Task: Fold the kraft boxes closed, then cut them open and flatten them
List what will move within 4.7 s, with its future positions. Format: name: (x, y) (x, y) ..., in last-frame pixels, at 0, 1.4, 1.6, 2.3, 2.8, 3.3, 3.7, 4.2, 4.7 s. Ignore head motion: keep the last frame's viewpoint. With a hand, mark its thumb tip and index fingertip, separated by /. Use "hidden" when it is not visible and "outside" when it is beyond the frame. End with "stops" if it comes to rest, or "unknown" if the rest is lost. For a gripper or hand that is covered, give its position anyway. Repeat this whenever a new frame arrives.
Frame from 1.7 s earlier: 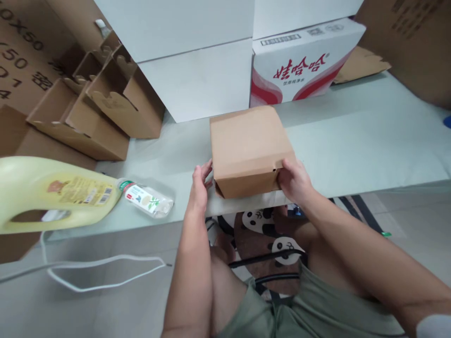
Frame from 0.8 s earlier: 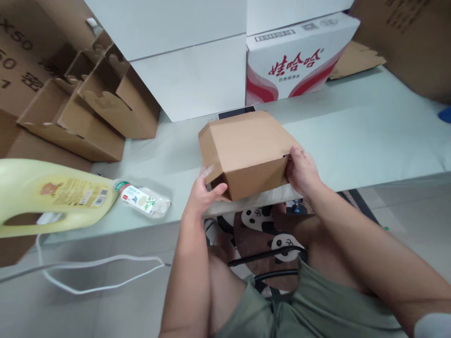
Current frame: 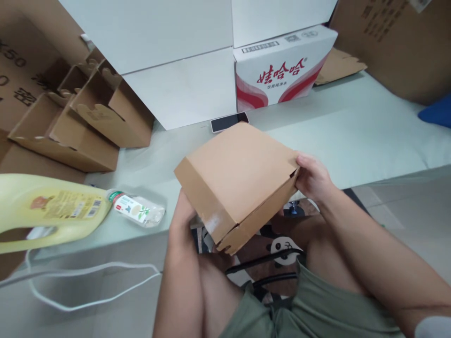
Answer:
kraft cardboard box: (238, 186) (439, 93) outside (337, 63) stops
kraft cardboard box: (114, 109) (114, 109) (114, 109) (114, 109) (114, 124) (214, 176) (222, 167) (214, 166) (224, 145)
left hand: (204, 188)/(196, 179) (175, 171)/(187, 171) (177, 170)/(188, 171) (141, 183)/(154, 182) (130, 186)/(142, 184) (159, 190)/(169, 175) (189, 171)/(161, 157) (170, 174)/(175, 163) (202, 174)/(211, 176)
right hand: (291, 157)/(287, 160) outside/(449, 124) (434, 65)/(411, 75) (182, 144)/(178, 142) (114, 131)/(119, 134) unknown

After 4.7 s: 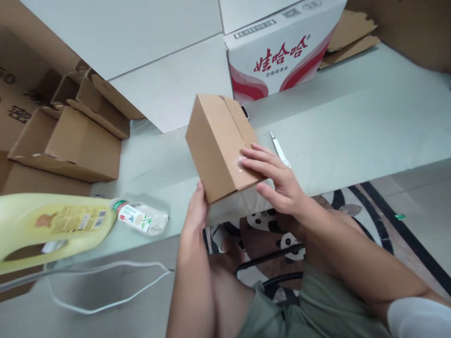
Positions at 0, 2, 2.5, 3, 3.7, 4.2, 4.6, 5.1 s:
kraft cardboard box: (222, 146) (214, 175) (220, 175) (209, 173) (221, 176) (222, 170) (227, 170) (231, 208)
white utility knife: (279, 150) hidden (280, 227) (296, 175) hidden hidden hidden hidden
left hand: (201, 178)/(212, 179) (211, 186)/(214, 166) (212, 188)/(216, 168) (195, 186)/(195, 167) (174, 194)/(194, 170) (211, 189)/(203, 177) (218, 191)/(210, 193) unknown

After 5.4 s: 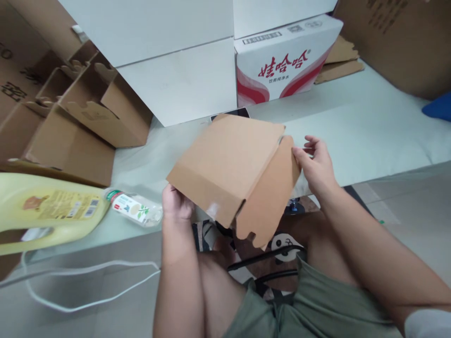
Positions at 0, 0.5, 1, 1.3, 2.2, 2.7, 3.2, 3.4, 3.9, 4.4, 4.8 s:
kraft cardboard box: (233, 177) (252, 160) (362, 138) (442, 54) (332, 54) (332, 54) (332, 54) (332, 54) (332, 54) (332, 54) hidden
kraft cardboard box: (109, 105) (109, 105) (109, 105) (109, 105) (109, 105) (103, 98) (144, 135) (216, 172) (219, 170) (218, 177) (205, 170)
right hand: (290, 149)/(296, 144) (284, 156)/(279, 160) (386, 173)/(392, 184) (411, 103)/(431, 105) (232, 127)/(229, 128) (85, 123)/(65, 108) (152, 134)/(152, 138) (230, 176)/(223, 176) (253, 203)/(235, 173) (254, 177)/(252, 148) (265, 163)/(255, 154)

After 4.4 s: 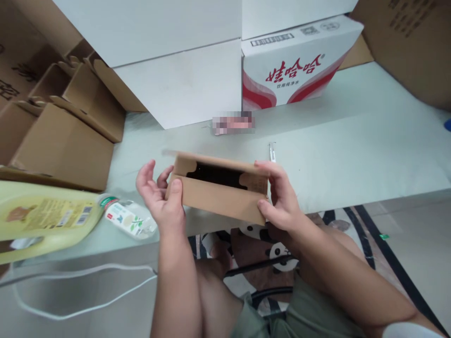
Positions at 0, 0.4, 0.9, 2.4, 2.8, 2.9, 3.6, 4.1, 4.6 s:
kraft cardboard box: (218, 188) (205, 178) (218, 151) (230, 177) (233, 177) (234, 176) (233, 176) (235, 177) (228, 175)
white utility knife: (272, 154) (272, 154) (272, 154) (290, 168) (277, 202) (267, 227) (255, 220) (251, 215) hidden
left hand: (179, 180)/(156, 164) (154, 181)/(156, 175) (184, 176)/(202, 170) (206, 193)/(217, 184) (209, 190)/(221, 178) (210, 190)/(223, 177) (207, 192)/(219, 180) (209, 190)/(221, 179) (204, 192)/(212, 179)
right hand: (258, 199)/(258, 169) (271, 183)/(260, 169) (261, 206)/(256, 172) (282, 185)/(281, 172) unknown

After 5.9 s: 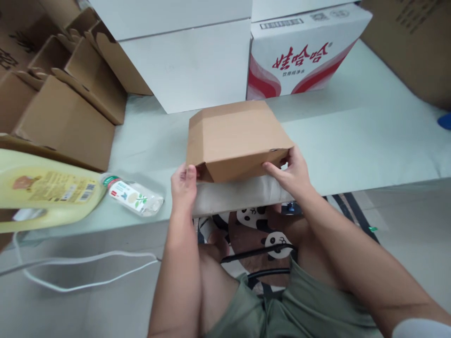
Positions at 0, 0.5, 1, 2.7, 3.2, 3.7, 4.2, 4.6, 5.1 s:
kraft cardboard box: (238, 141) (231, 139) (241, 181) hidden (363, 51) stops
kraft cardboard box: (55, 124) (55, 124) (55, 124) (55, 124) (55, 124) (55, 124) (120, 114) (252, 161) (246, 166)
left hand: (188, 165)/(198, 167) (214, 167)/(194, 161) (198, 168)/(195, 173) (190, 164)/(185, 153) (182, 167)/(174, 164) (158, 178)/(151, 181) (142, 199)/(134, 197) (166, 190)/(161, 162) (216, 203)/(208, 175)
right hand: (263, 163)/(273, 148) (266, 159)/(268, 152) (316, 151)/(301, 161) unknown

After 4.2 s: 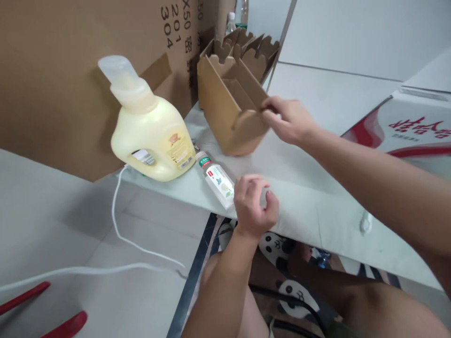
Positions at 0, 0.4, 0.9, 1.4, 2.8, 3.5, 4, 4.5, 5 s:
kraft cardboard box: (234, 105) (364, 200) (323, 197) (322, 206) (313, 192) (317, 192) (343, 195) (337, 193) (341, 193)
white utility knife: (366, 221) (366, 221) (366, 221) (366, 221) (366, 221) outside outside outside outside
left hand: (268, 189)/(271, 185) (313, 194)/(301, 164) (363, 231)/(328, 194) unknown
right hand: (263, 114)/(262, 113) outside outside outside outside/(430, 241) outside outside outside outside

